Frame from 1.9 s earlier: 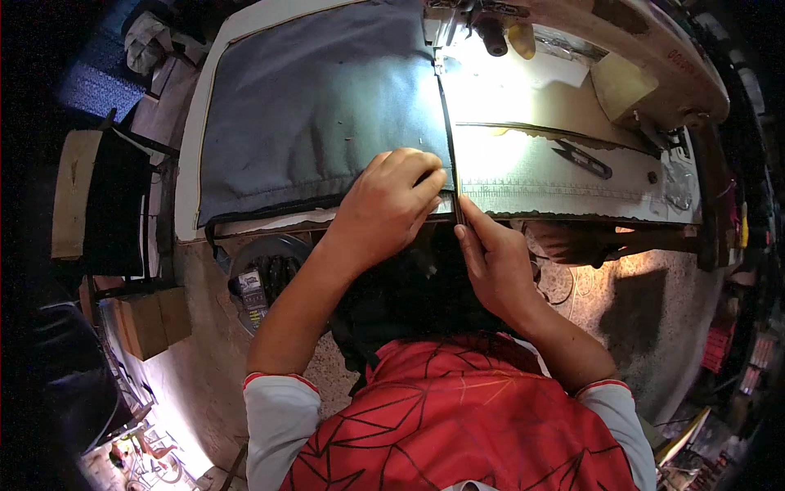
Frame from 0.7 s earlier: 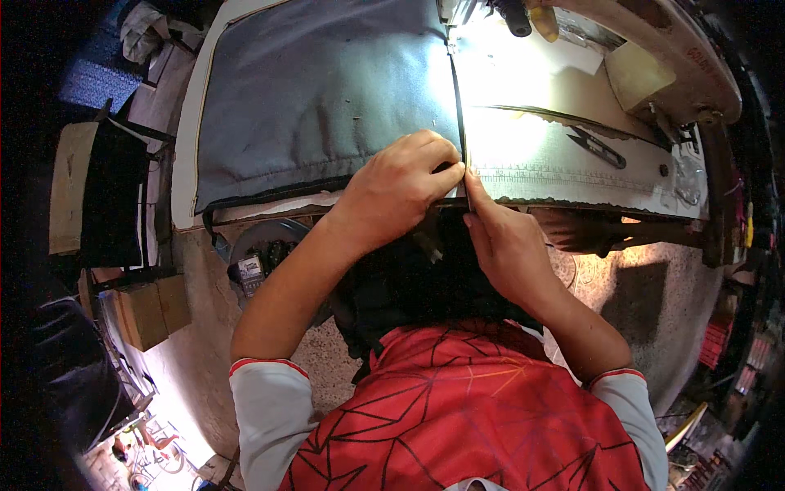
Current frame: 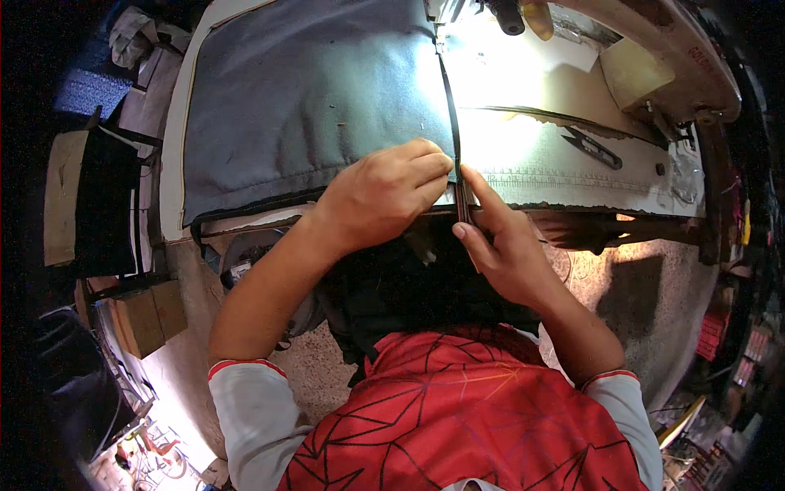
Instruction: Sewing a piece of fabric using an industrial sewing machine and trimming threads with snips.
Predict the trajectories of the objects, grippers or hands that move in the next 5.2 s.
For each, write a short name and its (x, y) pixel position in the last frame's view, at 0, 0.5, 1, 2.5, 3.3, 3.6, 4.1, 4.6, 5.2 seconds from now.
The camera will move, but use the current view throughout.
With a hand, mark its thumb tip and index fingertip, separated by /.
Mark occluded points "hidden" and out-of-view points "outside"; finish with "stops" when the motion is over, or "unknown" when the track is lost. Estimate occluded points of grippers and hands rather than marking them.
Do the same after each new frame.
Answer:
gray fabric panel with black zipper: (319, 106) (318, 103) (315, 102) (319, 89) (317, 89) (315, 89) (314, 84) (310, 77) (315, 67)
striped binding tape: (462, 201) (461, 194) (462, 203) (459, 167) (458, 167) (457, 165) (457, 167) (457, 162) (456, 149)
left hand: (429, 196)/(435, 180) (440, 177)/(460, 129) (443, 188)/(457, 156) (448, 170)/(449, 143) (452, 136)/(448, 96) (452, 138)/(445, 98) (452, 141)/(446, 97) (450, 135)/(446, 92) (447, 127)/(448, 89)
right hand: (460, 228)/(468, 165) (460, 231)/(459, 172) (458, 241)/(459, 190) (464, 221)/(457, 177) (459, 221)/(453, 183) (459, 220)/(454, 182) (464, 231)/(457, 183) (464, 225)/(454, 178) (467, 213)/(454, 168)

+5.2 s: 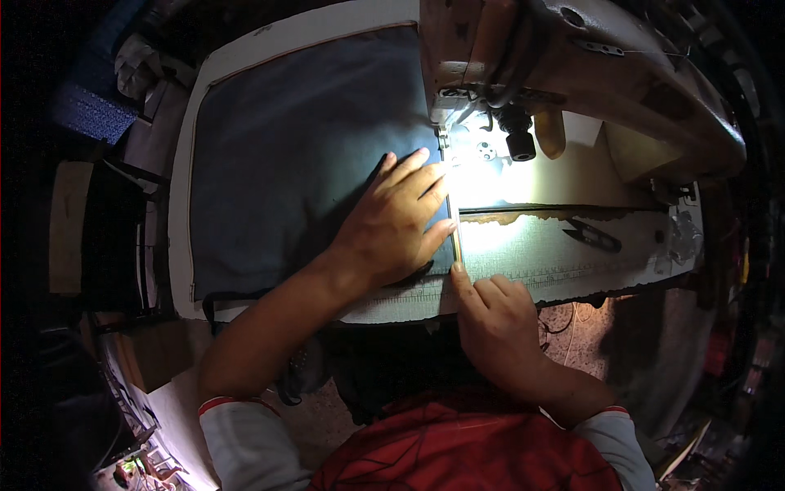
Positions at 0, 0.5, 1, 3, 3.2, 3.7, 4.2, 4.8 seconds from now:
gray fabric panel with black zipper: (314, 162) (317, 150) (310, 137) (313, 111) (315, 110) (307, 116) stops
striped binding tape: (457, 249) (458, 235) (457, 202) (446, 172) (447, 171) (457, 195) (455, 181) (452, 181)
left hand: (449, 226)/(449, 183) (441, 227)/(447, 193) (441, 202)/(446, 172) (433, 194)/(438, 158) (426, 193)/(438, 160) (423, 192)/(437, 174) (423, 192)/(441, 173) (428, 191)/(448, 175)
right hand: (467, 309)/(455, 267) (470, 292)/(456, 250) (471, 256)/(455, 218) (463, 227)/(448, 190) (461, 214)/(447, 181) (460, 214)/(457, 189) stops

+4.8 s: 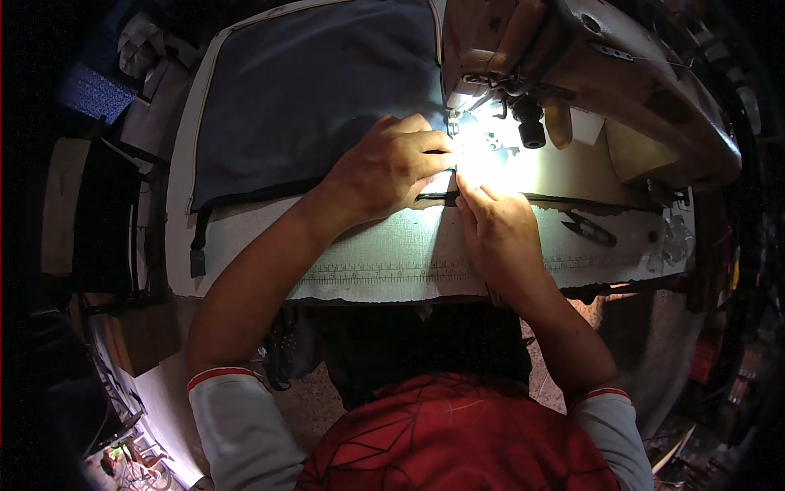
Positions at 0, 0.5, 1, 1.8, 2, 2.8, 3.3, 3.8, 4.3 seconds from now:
gray fabric panel with black zipper: (320, 95) (319, 94) (323, 82) (325, 74) (324, 75) (326, 79) (327, 77) (326, 75) (323, 68)
striped binding tape: (457, 168) (457, 166) (455, 159) (454, 158) (459, 174) (458, 165) (455, 159) (454, 158) (450, 150)
left hand: (433, 176)/(453, 162) (429, 177)/(454, 162) (425, 167)/(449, 152) (425, 147)/(435, 140) (420, 148)/(434, 138) (423, 150)/(437, 137) (413, 156)/(439, 141) (413, 147)/(437, 136) (413, 142)/(436, 132)
right hand: (462, 202)/(458, 176) (462, 202)/(459, 178) (467, 196)/(457, 169) (464, 177)/(458, 148) (462, 191)/(462, 158) (467, 195)/(465, 168) (471, 203)/(464, 174) (469, 210)/(463, 174) (464, 191)/(456, 163)

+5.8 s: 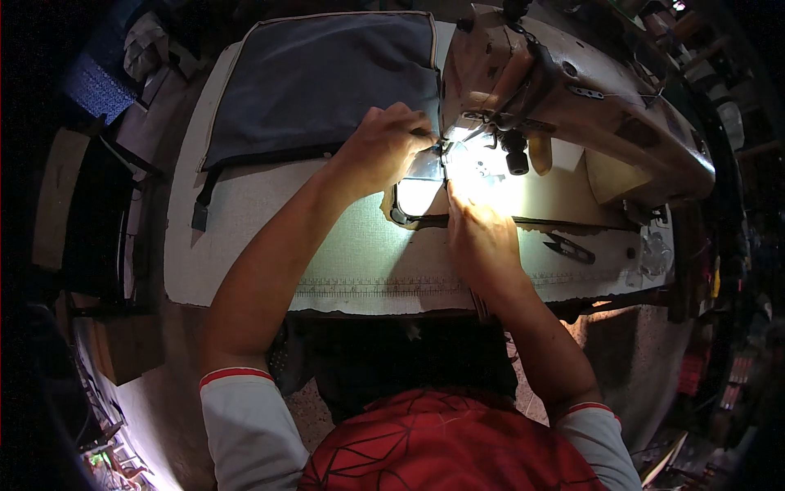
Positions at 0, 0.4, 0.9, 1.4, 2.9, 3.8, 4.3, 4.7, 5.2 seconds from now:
gray fabric panel with black zipper: (329, 86) (332, 85) (331, 72) (317, 75) (306, 76) (313, 70) (277, 87) (271, 94) (267, 92)
striped binding tape: (445, 176) (446, 177) (446, 174) (455, 191) (471, 217) (471, 217) (468, 221) (524, 196) (495, 195)
left hand: (417, 153)/(431, 145) (415, 154)/(432, 144) (408, 135)/(423, 125) (415, 138)/(429, 126) (417, 147)/(413, 127) (412, 134)/(417, 116) (355, 158)/(350, 134) (364, 153)/(360, 126) (386, 78)/(401, 74)
right hand: (454, 209)/(452, 184) (457, 215)/(450, 185) (457, 201)/(452, 171) (455, 196)/(457, 169) (701, 178)/(693, 166) (712, 177)/(706, 172) (476, 246)/(483, 212) (528, 162)/(519, 146) (563, 246)/(566, 218)

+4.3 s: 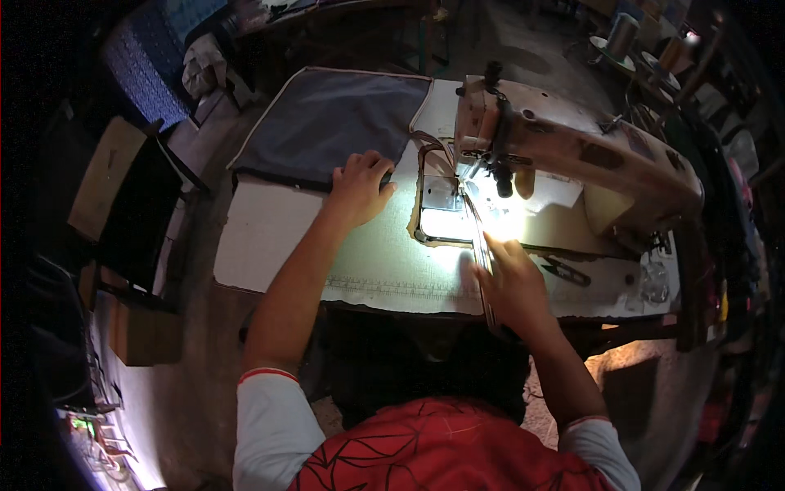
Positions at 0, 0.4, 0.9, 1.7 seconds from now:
striped binding tape: (482, 248) (535, 233) (511, 234) (519, 235)
black thread snips: (565, 271) (565, 271) (563, 264) (435, 126)
left hand: (394, 192)/(391, 172) (402, 188)/(399, 166) (423, 129)/(435, 126) (440, 122)/(436, 118)
right hand: (488, 269)/(495, 240) (536, 202)/(530, 189) (568, 276)/(571, 252) (461, 138)/(455, 126)

